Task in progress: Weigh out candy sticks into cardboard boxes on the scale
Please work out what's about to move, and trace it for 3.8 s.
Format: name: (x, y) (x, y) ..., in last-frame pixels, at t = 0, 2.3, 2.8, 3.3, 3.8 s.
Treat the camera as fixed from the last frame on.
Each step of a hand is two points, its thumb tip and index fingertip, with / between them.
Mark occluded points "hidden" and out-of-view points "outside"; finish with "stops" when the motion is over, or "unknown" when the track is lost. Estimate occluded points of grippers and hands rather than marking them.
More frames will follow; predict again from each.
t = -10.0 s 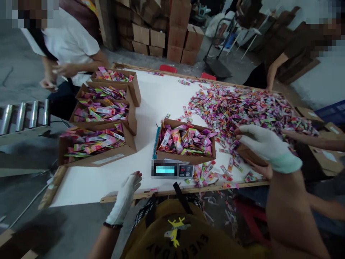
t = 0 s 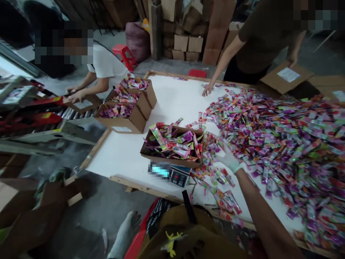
open cardboard box of candy sticks: (174, 145) (174, 145) (167, 144) (171, 145) (158, 144)
right hand: (213, 158)/(219, 148) (211, 147)/(214, 142) unknown

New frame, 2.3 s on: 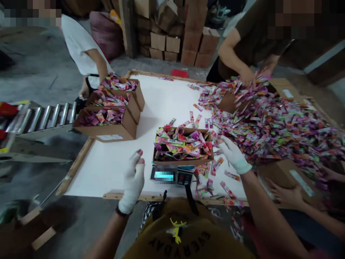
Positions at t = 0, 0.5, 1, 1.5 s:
left hand: (142, 161)/(143, 154) (169, 147)/(170, 149) (173, 152)/(175, 148) (180, 142)/(189, 139)

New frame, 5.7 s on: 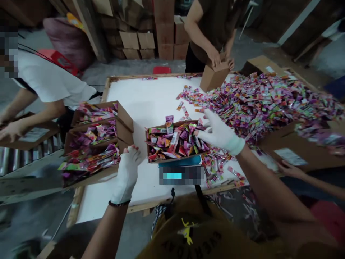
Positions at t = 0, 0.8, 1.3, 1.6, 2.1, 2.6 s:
handful of wrapped candy sticks: hidden (202, 131) (255, 136) (250, 138) (214, 132) (237, 137)
right hand: (196, 131)/(203, 110) (201, 126)/(195, 122) (256, 134)/(258, 130) (250, 134)/(251, 132) (212, 123)/(214, 111) (237, 127)/(241, 125)

